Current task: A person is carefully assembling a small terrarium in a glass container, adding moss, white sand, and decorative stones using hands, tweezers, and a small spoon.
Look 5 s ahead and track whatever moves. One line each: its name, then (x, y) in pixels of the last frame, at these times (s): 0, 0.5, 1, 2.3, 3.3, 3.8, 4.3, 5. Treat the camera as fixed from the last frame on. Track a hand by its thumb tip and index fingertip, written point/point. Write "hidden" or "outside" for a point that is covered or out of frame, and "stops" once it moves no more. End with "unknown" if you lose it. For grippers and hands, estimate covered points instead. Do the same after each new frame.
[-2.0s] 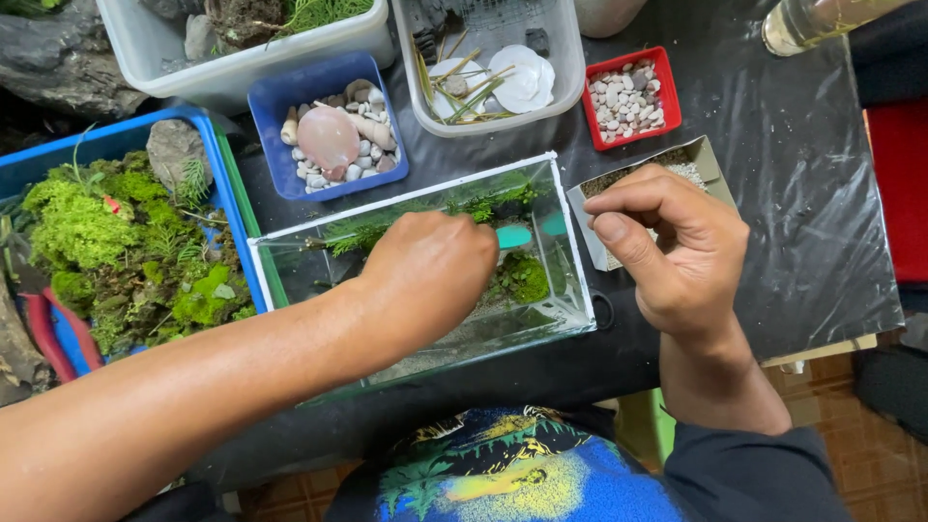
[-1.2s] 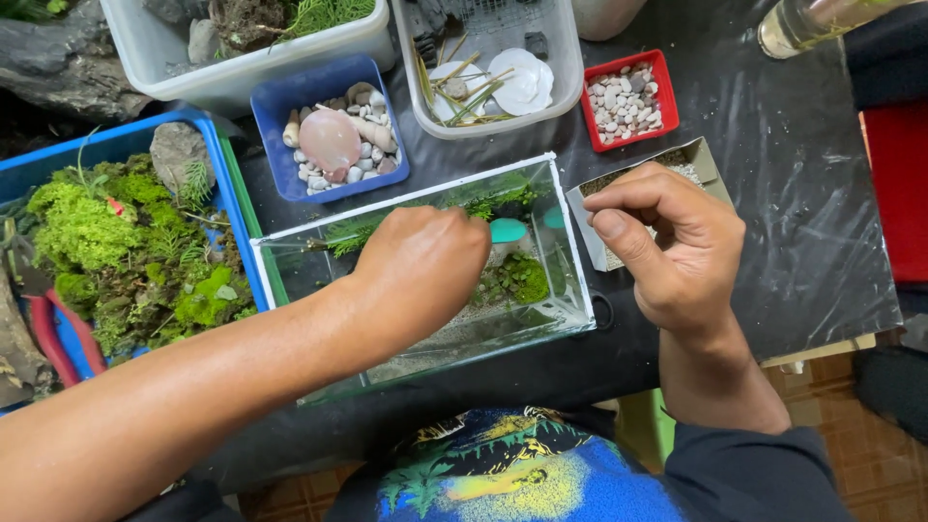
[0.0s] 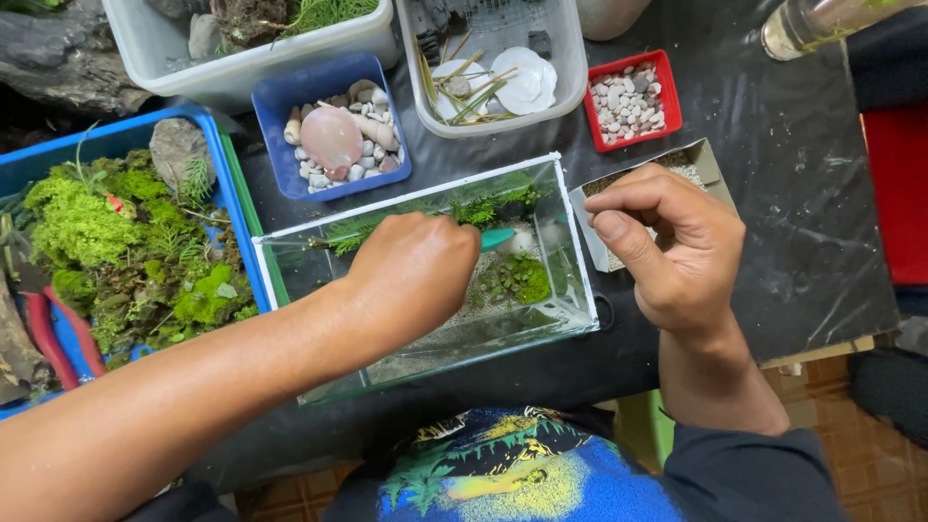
teal plastic spoon: (490, 241) (491, 239) (507, 235) (516, 235) (474, 245) (487, 257) (739, 159) (692, 189)
left hand: (419, 266)/(433, 280) (420, 267)/(439, 280) (442, 265)/(455, 277) (454, 259)/(469, 272) (427, 278)/(433, 272) (461, 317)/(439, 304) (308, 299)/(306, 284) (300, 306)/(309, 296)
right hand: (599, 211)/(592, 207) (595, 211)/(589, 209) (590, 214)/(584, 210) (602, 211)/(595, 209) (605, 255)/(603, 234) (483, 334)/(467, 268) (691, 197)/(722, 186) (711, 206)/(710, 183)

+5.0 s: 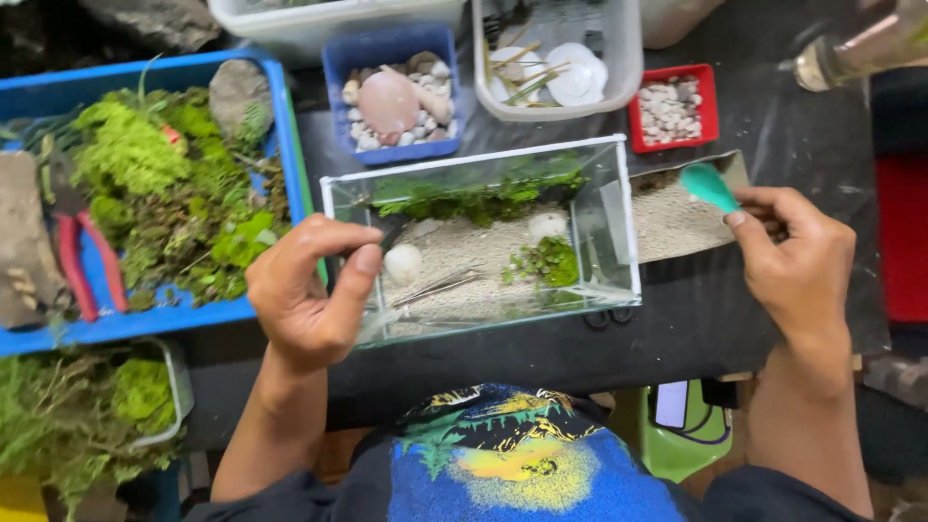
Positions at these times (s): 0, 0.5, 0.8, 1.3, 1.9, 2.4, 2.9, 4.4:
teal plastic spoon: (721, 197) (680, 214) (667, 222) (676, 228) (708, 217) (726, 215) (749, 200) (406, 256)
left hand: (369, 248)/(375, 242) (363, 250)/(367, 242) (363, 248)/(364, 242) (361, 253)/(363, 244) (357, 254)/(362, 245) (355, 258)/(362, 248) stops
right hand: (737, 214)/(739, 193) (709, 209)/(691, 205) (693, 217)/(679, 212) (701, 222)/(683, 219) (706, 227)/(708, 209) (726, 224)/(728, 207) (757, 218)/(748, 187) (421, 250)/(425, 248)

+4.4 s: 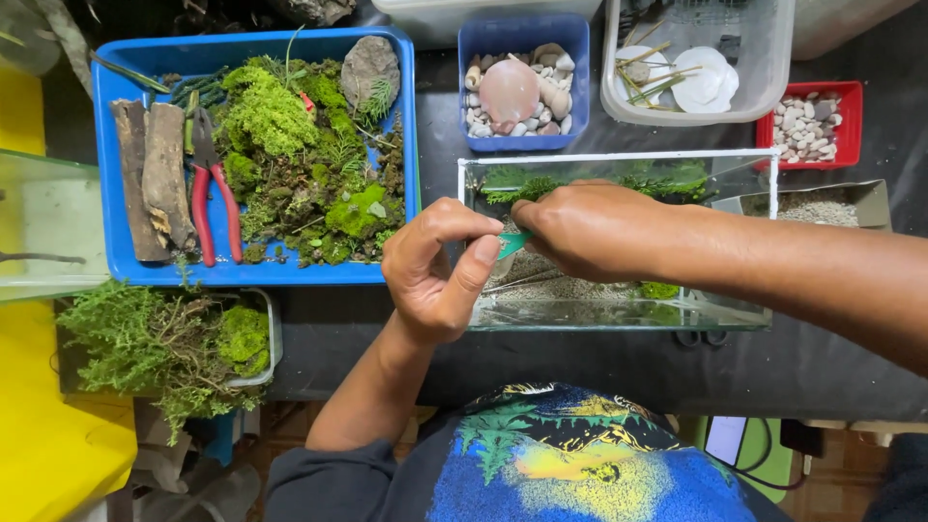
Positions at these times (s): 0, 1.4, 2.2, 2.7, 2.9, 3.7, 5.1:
teal plastic spoon: (513, 242) (511, 238) (512, 233) (512, 230) (513, 228) (693, 168) (847, 183)
right hand: (531, 238)/(532, 236) (532, 230)/(539, 231) (537, 231)/(537, 220) (536, 229)/(535, 215) (539, 229)/(539, 212) (713, 195)/(708, 158) (833, 208)/(849, 197)

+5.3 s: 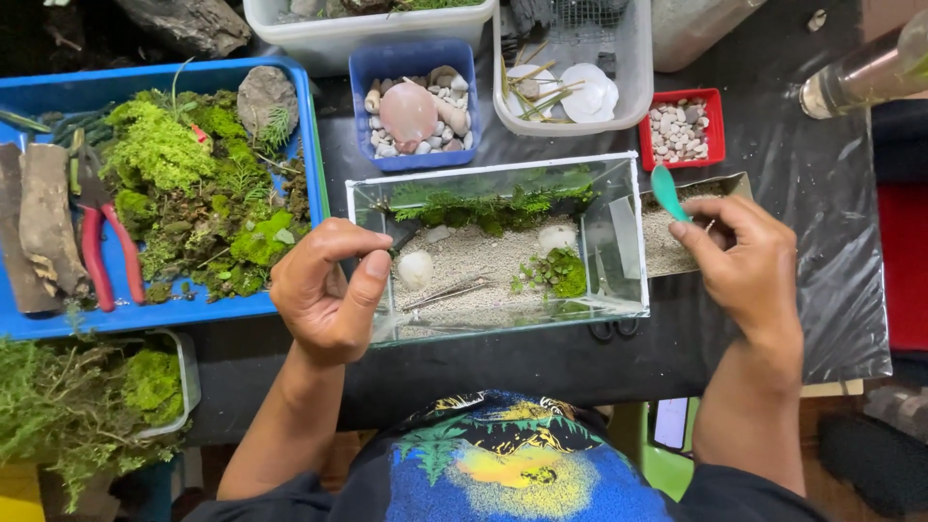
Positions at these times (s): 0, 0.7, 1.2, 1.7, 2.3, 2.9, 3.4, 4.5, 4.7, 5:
teal plastic spoon: (674, 203) (672, 237) (666, 246) stops
metal tweezers: (445, 294) (445, 294) (445, 294) (445, 294) hidden hidden (523, 235) (473, 352) (481, 348) (481, 348)
left hand: (377, 253)/(386, 247) (371, 259)/(380, 252) (375, 258)/(385, 248) (372, 257)/(384, 251) (367, 258)/(381, 251) (383, 260)/(393, 247) (472, 268)/(472, 252) (446, 276)/(449, 272) (448, 277)/(451, 273) (465, 286)/(471, 263)
right hand: (676, 222)/(685, 210) (681, 249)/(689, 242) (680, 229)/(681, 221) (460, 281)/(461, 284) (426, 304)/(441, 299) (447, 259)/(452, 261) (523, 246)/(515, 230) (494, 359)/(497, 345) (511, 364)/(509, 345) (634, 327)/(631, 338)

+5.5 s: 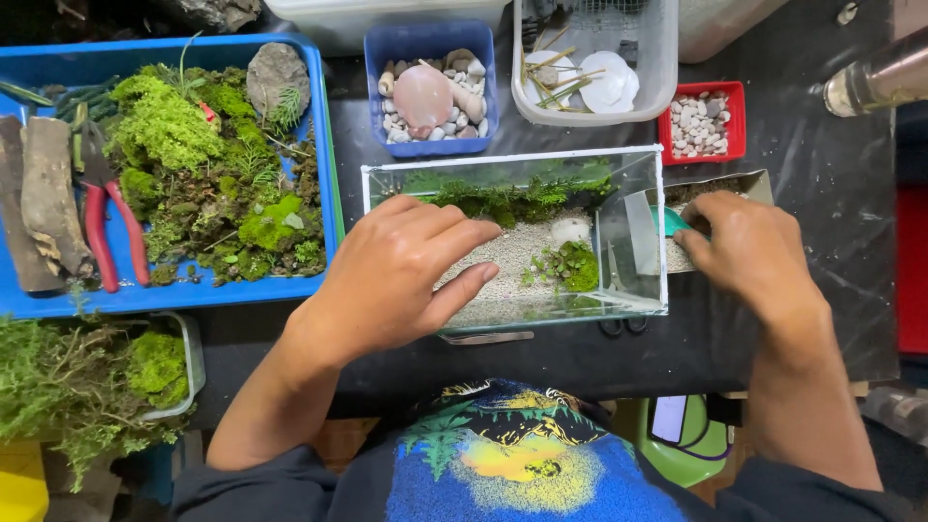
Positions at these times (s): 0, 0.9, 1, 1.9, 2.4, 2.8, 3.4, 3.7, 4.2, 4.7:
teal plastic spoon: (677, 223) (746, 218) (734, 221) (715, 220) (719, 225) (758, 219) (579, 232) (490, 247) (469, 246) (452, 246)
left hand: (493, 267)/(491, 237) (498, 267)/(493, 238) (498, 266)/(493, 238) (496, 260)/(490, 244) (462, 232)/(484, 213) (456, 228)/(473, 222) (446, 223)/(466, 219) (444, 223)/(466, 220) (446, 225)/(467, 219) (446, 226)/(464, 227)
right hand: (687, 235)/(699, 222) (756, 216)/(753, 214) (747, 215)/(743, 220) (719, 216)/(709, 212) (723, 223)/(713, 217) (764, 213)/(756, 207) (609, 228)/(588, 217) (546, 247)/(522, 244) (491, 242)/(495, 250) (488, 239)/(494, 247)

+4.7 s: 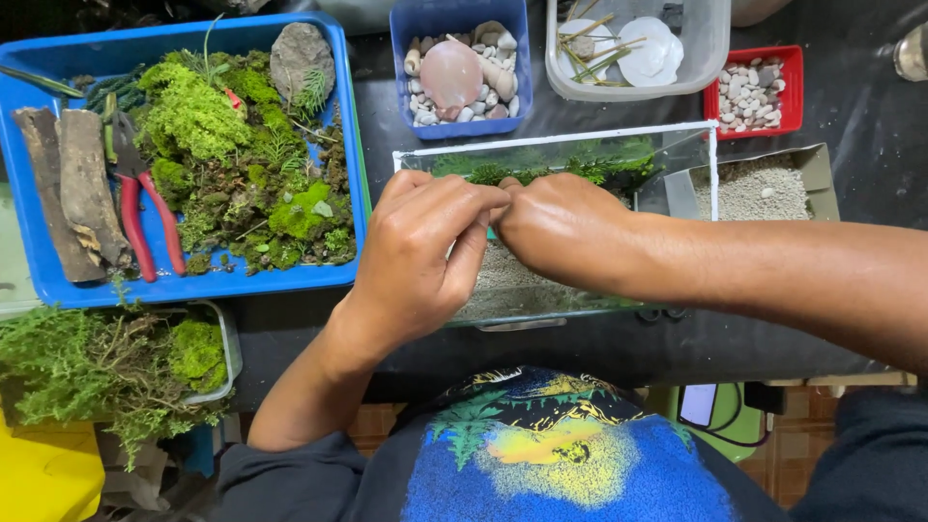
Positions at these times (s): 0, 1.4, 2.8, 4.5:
teal plastic spoon: (492, 232) (614, 194) (770, 216) (869, 184)
right hand: (520, 222)/(526, 231) (660, 189)/(624, 174) (798, 212)/(772, 208) (894, 170)/(860, 148)

